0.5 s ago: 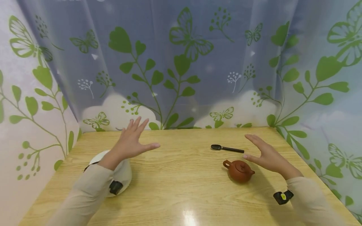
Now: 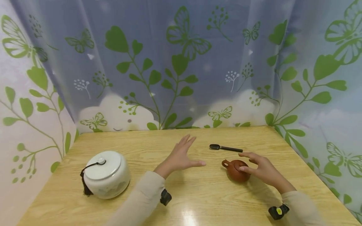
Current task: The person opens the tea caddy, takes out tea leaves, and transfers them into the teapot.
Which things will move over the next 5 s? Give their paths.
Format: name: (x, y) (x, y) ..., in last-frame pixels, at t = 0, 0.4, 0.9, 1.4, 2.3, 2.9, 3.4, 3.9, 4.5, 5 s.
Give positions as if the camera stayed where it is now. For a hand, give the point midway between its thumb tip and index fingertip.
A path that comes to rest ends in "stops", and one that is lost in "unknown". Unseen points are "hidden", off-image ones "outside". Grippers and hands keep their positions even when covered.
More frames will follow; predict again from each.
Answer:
small red clay teapot lid: (240, 166) (240, 166) (241, 166) (241, 166) (255, 163) (256, 169) stops
left hand: (199, 147) (223, 157) (234, 165) (234, 165) (234, 166) (234, 165) (233, 166) (225, 155) (195, 143) (159, 151)
right hand: (236, 158) (236, 160) (237, 162) (237, 162) (252, 157) (252, 163) (252, 163) (253, 156) (227, 142) (189, 138)

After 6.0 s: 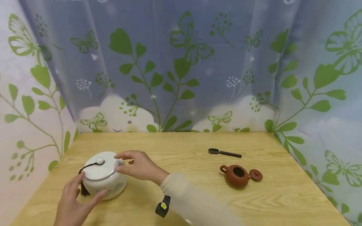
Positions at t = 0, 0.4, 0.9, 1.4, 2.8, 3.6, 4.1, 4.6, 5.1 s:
left hand: (99, 178) (101, 172) (102, 168) (109, 168) (106, 168) (107, 168) (107, 168) (106, 168) (103, 169)
right hand: (119, 160) (107, 160) (101, 158) (101, 159) (102, 158) (100, 159) (101, 159) (102, 158) (105, 154)

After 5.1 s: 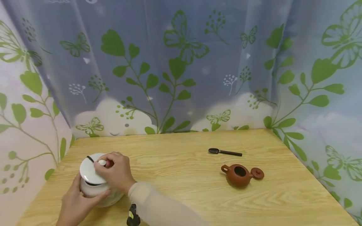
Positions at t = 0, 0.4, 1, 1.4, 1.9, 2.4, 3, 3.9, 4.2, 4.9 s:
white caddy lid with tassel: (98, 168) (99, 164) (127, 156) (140, 166) (147, 182) stops
right hand: (102, 160) (102, 156) (128, 149) (140, 159) (146, 175) (146, 178) (147, 174) (210, 139) (230, 139) (230, 150)

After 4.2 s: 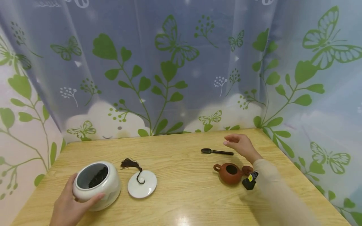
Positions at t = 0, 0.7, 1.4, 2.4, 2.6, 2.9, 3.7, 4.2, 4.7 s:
dark wooden tea scoop: (217, 152) (217, 152) (217, 152) (207, 137) (199, 135) (180, 140) (131, 149) (113, 158) (105, 162)
right hand: (222, 138) (223, 150) (221, 152) (212, 136) (204, 135) (187, 137) (144, 144) (125, 150) (111, 156)

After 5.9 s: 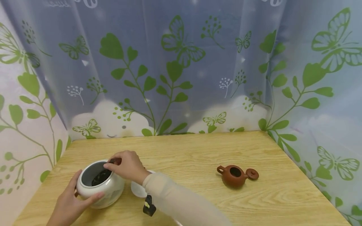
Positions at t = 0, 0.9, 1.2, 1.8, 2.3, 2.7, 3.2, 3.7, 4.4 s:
dark wooden tea scoop: (107, 169) (107, 170) (107, 170) (112, 166) (115, 162) (117, 161) (120, 158) (133, 152) (169, 143)
scoopful of dark tea leaves: hidden hidden hidden (98, 174) (99, 170) (102, 167) (105, 164) (118, 156) (154, 146)
right hand: (111, 162) (115, 167) (114, 164) (121, 156) (125, 152) (130, 149) (134, 147) (148, 141) (182, 134)

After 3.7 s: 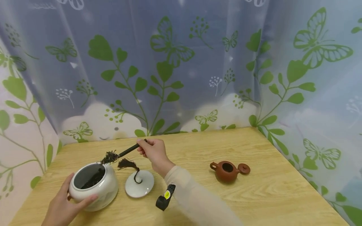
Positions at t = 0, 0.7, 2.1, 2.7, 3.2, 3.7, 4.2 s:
dark wooden tea scoop: (126, 152) (161, 142) (238, 154) (244, 162) (246, 162) (240, 161) (239, 160)
scoopful of dark tea leaves: (110, 157) (146, 145) (223, 153) (230, 162) (230, 164) (229, 166) hidden
right hand: (140, 141) (174, 133) (247, 146) (253, 153) (252, 154) (242, 152) (241, 151)

